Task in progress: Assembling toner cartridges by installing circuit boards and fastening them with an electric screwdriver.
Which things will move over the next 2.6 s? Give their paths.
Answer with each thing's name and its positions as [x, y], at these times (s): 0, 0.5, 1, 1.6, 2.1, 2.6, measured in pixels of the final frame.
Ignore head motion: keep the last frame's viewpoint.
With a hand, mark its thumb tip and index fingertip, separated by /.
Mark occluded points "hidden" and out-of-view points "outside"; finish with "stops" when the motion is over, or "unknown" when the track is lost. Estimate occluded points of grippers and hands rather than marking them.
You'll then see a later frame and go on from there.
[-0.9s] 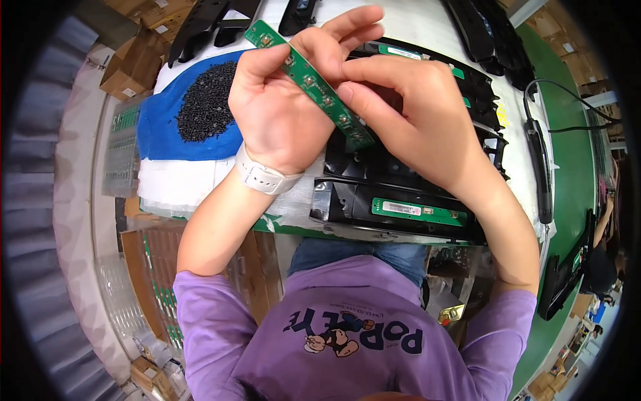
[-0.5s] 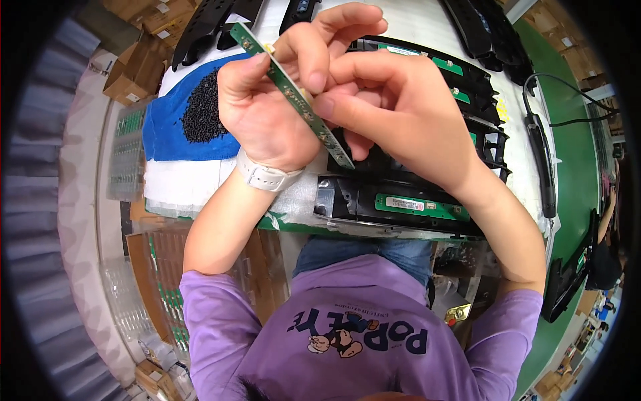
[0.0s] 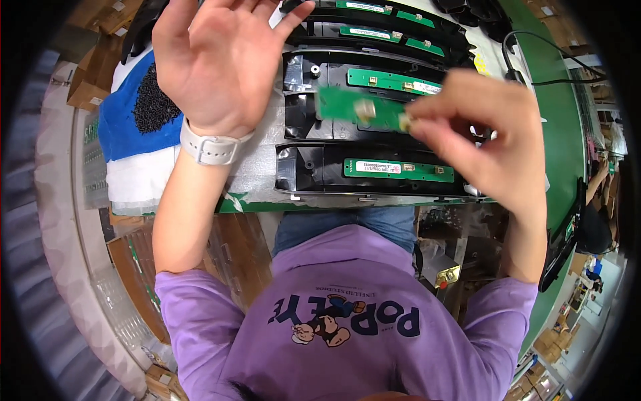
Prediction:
long green circuit board: [389, 111] [405, 126] [406, 127] [411, 127] stops
black corded electric screwdriver: [517, 80] [517, 80] [517, 80] [517, 80] [535, 114] hidden
pinch of small black screws: hidden hidden hidden [168, 59] [209, 32] [412, 24]
left hand: outside outside [151, 69]/[146, 62] [164, 61]/[164, 56] [190, 23]/[204, 23] [403, 9]/[415, 18]
right hand: [426, 124]/[421, 112] [427, 135]/[434, 132] [455, 127]/[466, 121] [489, 123]/[495, 125] [518, 110]/[528, 105] unknown

